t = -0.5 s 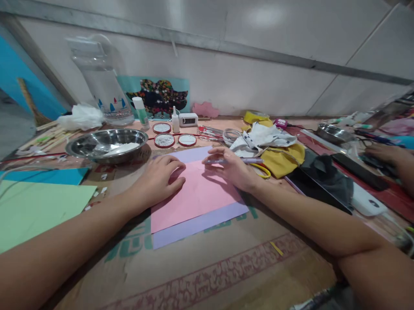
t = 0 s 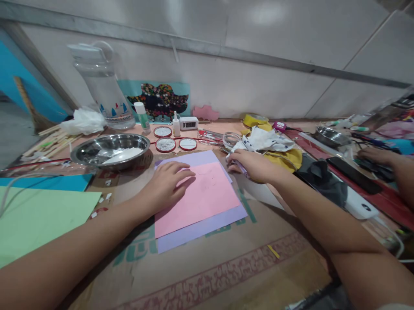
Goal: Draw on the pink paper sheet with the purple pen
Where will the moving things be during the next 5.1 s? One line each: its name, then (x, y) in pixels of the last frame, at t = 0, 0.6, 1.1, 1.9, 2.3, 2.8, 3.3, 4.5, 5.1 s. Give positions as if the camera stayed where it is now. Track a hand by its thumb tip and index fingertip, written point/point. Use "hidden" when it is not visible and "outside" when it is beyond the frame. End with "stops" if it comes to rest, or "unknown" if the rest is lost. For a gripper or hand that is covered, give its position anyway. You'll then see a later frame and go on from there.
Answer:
purple pen: (240, 167) (223, 192) (226, 188) (232, 180) (232, 174) (235, 175) (234, 172) stops
left hand: (187, 183)/(195, 176) (194, 200)/(202, 190) (194, 200)/(202, 190) (194, 200)/(201, 190) (188, 184)/(190, 172) (181, 173)/(185, 164) (181, 168)/(185, 164) stops
right hand: (231, 165)/(229, 164) (212, 191)/(208, 190) (210, 187)/(209, 188) (222, 176)/(219, 176) (220, 161)/(207, 164) (208, 174)/(217, 175) (210, 173)/(221, 175) stops

